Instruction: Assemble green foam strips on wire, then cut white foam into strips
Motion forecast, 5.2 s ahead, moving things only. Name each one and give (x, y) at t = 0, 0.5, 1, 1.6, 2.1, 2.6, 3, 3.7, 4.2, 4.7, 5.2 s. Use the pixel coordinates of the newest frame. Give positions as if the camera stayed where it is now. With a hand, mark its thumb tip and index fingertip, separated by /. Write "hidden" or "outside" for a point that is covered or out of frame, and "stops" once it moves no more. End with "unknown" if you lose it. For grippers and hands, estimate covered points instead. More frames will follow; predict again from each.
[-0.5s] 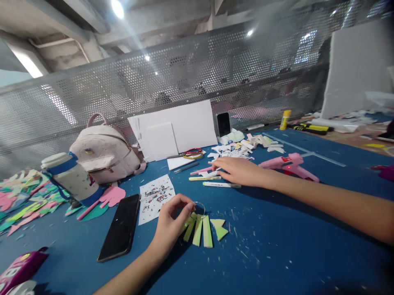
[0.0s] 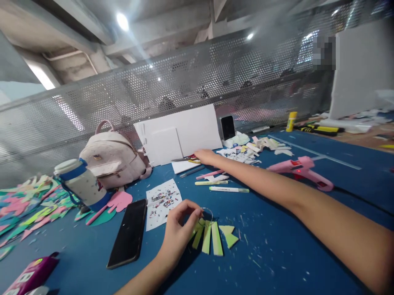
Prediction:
green foam strips on wire loop: (212, 235) (211, 235) (211, 235) (214, 235) (214, 235) (214, 235) (214, 235) (212, 233) (201, 206) (179, 171) (177, 172)
scissors with red and yellow handles: (191, 158) (203, 152) (244, 194) (239, 213) (236, 214) (243, 199) (249, 201) (244, 196) (248, 193) (239, 211) (227, 231)
left hand: (201, 207)/(202, 216) (199, 205)/(199, 212) (194, 201)/(195, 207) (206, 208)/(205, 214) (209, 213)/(209, 217) (210, 211)/(209, 214) (208, 210)/(207, 212) (199, 203)/(197, 214) (181, 169)/(184, 177) (163, 121)/(162, 132) (165, 125)/(165, 132)
right hand: (196, 162)/(195, 158) (198, 155)/(204, 158) (238, 204)/(250, 198) (238, 228)/(248, 209) (238, 231)/(246, 211) (236, 212)/(253, 209) (260, 199)/(266, 226) (249, 192)/(261, 219) (249, 188)/(260, 218) (243, 220)/(250, 211) (184, 172)/(177, 157)

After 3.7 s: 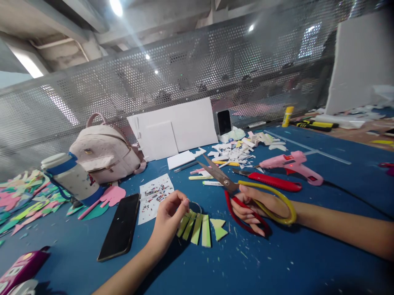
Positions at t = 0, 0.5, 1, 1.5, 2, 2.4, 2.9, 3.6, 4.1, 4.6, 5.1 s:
green foam strips on wire loop: (202, 227) (190, 201) (167, 165) (165, 166) (171, 164) (170, 164) (159, 165) (163, 165) (183, 168) (183, 165) (177, 164)
scissors with red and yellow handles: (234, 190) (238, 187) (229, 205) (215, 225) stops
left hand: (190, 198)/(188, 208) (170, 163)/(174, 172) (149, 112)/(148, 124) (152, 116)/(152, 123) (155, 124)/(155, 130) (152, 123)/(151, 130) (153, 123)/(153, 130) (157, 127)/(159, 133) (175, 141)/(173, 140) (177, 144)/(174, 145) (167, 138)/(164, 139)
right hand: (239, 186)/(251, 213) (240, 182)/(250, 212) (233, 213)/(241, 205) (173, 166)/(167, 151) (173, 165)/(166, 163) (172, 157)/(171, 162) (172, 158)/(172, 165) (168, 154)/(162, 150) (171, 134)/(175, 138) (170, 149)/(174, 138) (169, 154)/(174, 148)

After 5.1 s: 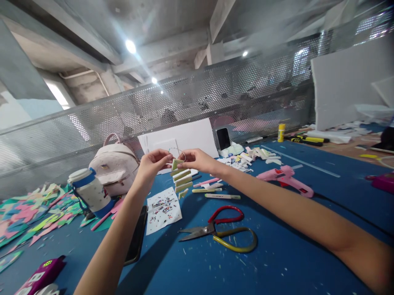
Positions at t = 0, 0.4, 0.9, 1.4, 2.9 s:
green foam strips on wire loop: (182, 178) (181, 179) (178, 186) (199, 186) (198, 176)
left hand: (174, 156)/(171, 157) (170, 154)/(167, 155) (172, 153)/(170, 154) (182, 156)/(188, 157) (201, 188)/(206, 182)
right hand: (175, 169)/(179, 164) (176, 171)/(178, 167) (176, 162)/(176, 160) (181, 150)/(182, 152) (197, 135)/(199, 136)

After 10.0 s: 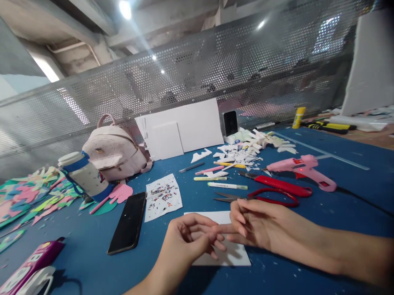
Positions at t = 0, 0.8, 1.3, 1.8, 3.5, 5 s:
small white foam sheet: (215, 238) (215, 238) (215, 238) (215, 238) (215, 238) (202, 217)
left hand: (223, 231)/(219, 229) (204, 226)/(206, 232) (201, 223)/(205, 232) (196, 222)/(189, 226) (160, 213)/(169, 211) (193, 232)/(180, 187)
right hand: (236, 201)/(244, 221) (232, 212)/(231, 252) (231, 210)/(232, 243) (237, 204)/(238, 230) unknown

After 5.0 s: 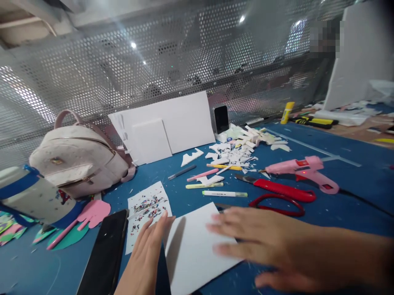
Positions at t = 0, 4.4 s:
small white foam sheet: (200, 246) (235, 269)
left hand: (189, 271)/(169, 212) outside/(226, 237)

